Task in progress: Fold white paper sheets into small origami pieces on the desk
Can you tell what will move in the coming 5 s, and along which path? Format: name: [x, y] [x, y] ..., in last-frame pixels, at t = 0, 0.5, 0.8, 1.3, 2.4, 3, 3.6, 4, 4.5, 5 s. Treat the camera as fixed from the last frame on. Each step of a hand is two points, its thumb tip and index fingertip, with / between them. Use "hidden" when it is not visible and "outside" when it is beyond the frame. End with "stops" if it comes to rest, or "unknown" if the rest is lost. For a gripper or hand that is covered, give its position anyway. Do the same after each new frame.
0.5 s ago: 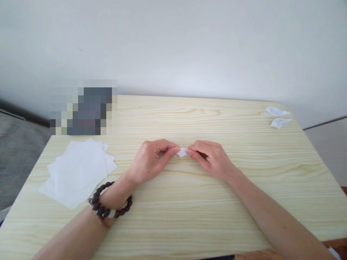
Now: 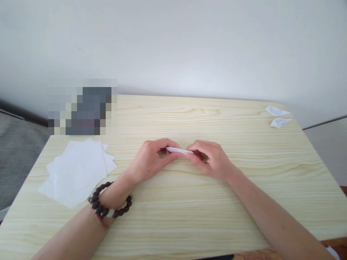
white folded origami paper: [181, 150] [182, 154] [182, 152] [180, 158] [183, 154] [183, 143] [179, 146] [179, 146] [182, 147] [182, 149]
left hand: [182, 154]/[180, 153] [181, 151]/[181, 158] [183, 154]/[183, 153] [183, 160]/[183, 160] [184, 153]/[184, 157] [180, 141]/[179, 142] [183, 148]/[182, 138] [184, 149]/[184, 140] [179, 149]/[179, 136] [179, 153]/[170, 164]
right hand: [188, 156]/[188, 157] [190, 156]/[189, 159] [190, 155]/[190, 158] [187, 162]/[183, 163] [189, 157]/[188, 161] [190, 150]/[187, 150] [185, 154]/[185, 156] [185, 154]/[185, 156] [187, 149]/[191, 159] [187, 150]/[192, 160]

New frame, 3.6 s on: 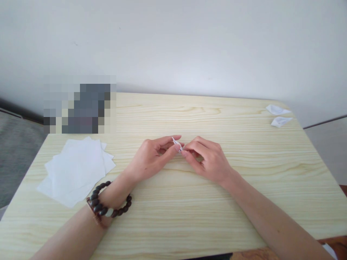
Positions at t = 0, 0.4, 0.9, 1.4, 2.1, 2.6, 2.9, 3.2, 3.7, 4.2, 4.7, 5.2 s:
white folded origami paper: [178, 144] [179, 145] [182, 145] [182, 147] [180, 147] [181, 146] [182, 145] [181, 146] [182, 149] [179, 153] [184, 149] [184, 147]
left hand: [183, 147]/[182, 137] [184, 148]/[184, 138] [179, 147]/[178, 135] [179, 152]/[169, 162] [172, 147]/[169, 151] [175, 150]/[177, 147] [180, 145]/[185, 146] [187, 150]/[183, 144] [184, 148]/[182, 149] [177, 141]/[175, 152] [180, 145]/[180, 146] [183, 148]/[180, 149]
right hand: [184, 153]/[184, 155] [185, 152]/[184, 154] [187, 148]/[191, 157] [187, 149]/[192, 159] [189, 146]/[191, 155] [192, 148]/[187, 146] [192, 148]/[188, 148] [193, 148]/[187, 149] [190, 150]/[189, 147] [187, 149]/[189, 153] [184, 155]/[191, 159] [186, 152]/[197, 162]

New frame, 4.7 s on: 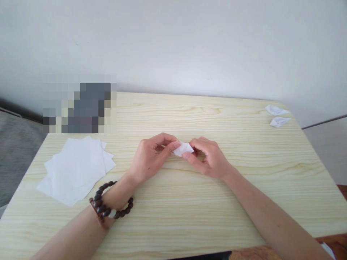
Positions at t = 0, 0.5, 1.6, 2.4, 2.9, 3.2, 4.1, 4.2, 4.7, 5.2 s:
white folded origami paper: [184, 149] [184, 146] [184, 155] [184, 157] [182, 151] [184, 149] [184, 154] [184, 153] [187, 147] [186, 138]
left hand: [180, 144]/[180, 145] [183, 148]/[180, 148] [183, 150]/[183, 156] [184, 152]/[183, 157] [183, 153]/[183, 153] [185, 150]/[184, 150] [183, 149]/[185, 151] [182, 148]/[185, 150] [179, 142]/[179, 143] [173, 133]/[171, 137]
right hand: [184, 155]/[191, 158] [186, 151]/[197, 162] [187, 156]/[198, 163] [188, 153]/[191, 162] [185, 159]/[195, 166] [189, 155]/[199, 164] [189, 151]/[188, 155] [189, 149]/[189, 154] [196, 142]/[194, 145] [202, 135]/[200, 136]

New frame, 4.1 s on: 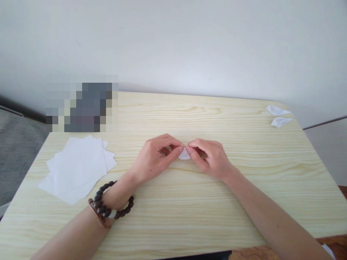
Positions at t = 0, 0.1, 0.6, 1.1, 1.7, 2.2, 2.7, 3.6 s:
white folded origami paper: [184, 154] [185, 152] [188, 147] [187, 137] [186, 140] [188, 144] [183, 144] [181, 143]
left hand: [184, 149]/[186, 151] [183, 148]/[185, 150] [179, 141]/[180, 143] [174, 133]/[172, 137] [181, 146]/[176, 147] [181, 145]/[174, 148] [180, 145]/[174, 141] [173, 144]/[177, 141]
right hand: [190, 151]/[189, 154] [190, 149]/[190, 153] [197, 142]/[195, 144] [203, 134]/[201, 136] [197, 139]/[195, 139] [187, 151]/[191, 145] [188, 145]/[191, 145] [191, 148]/[185, 148]

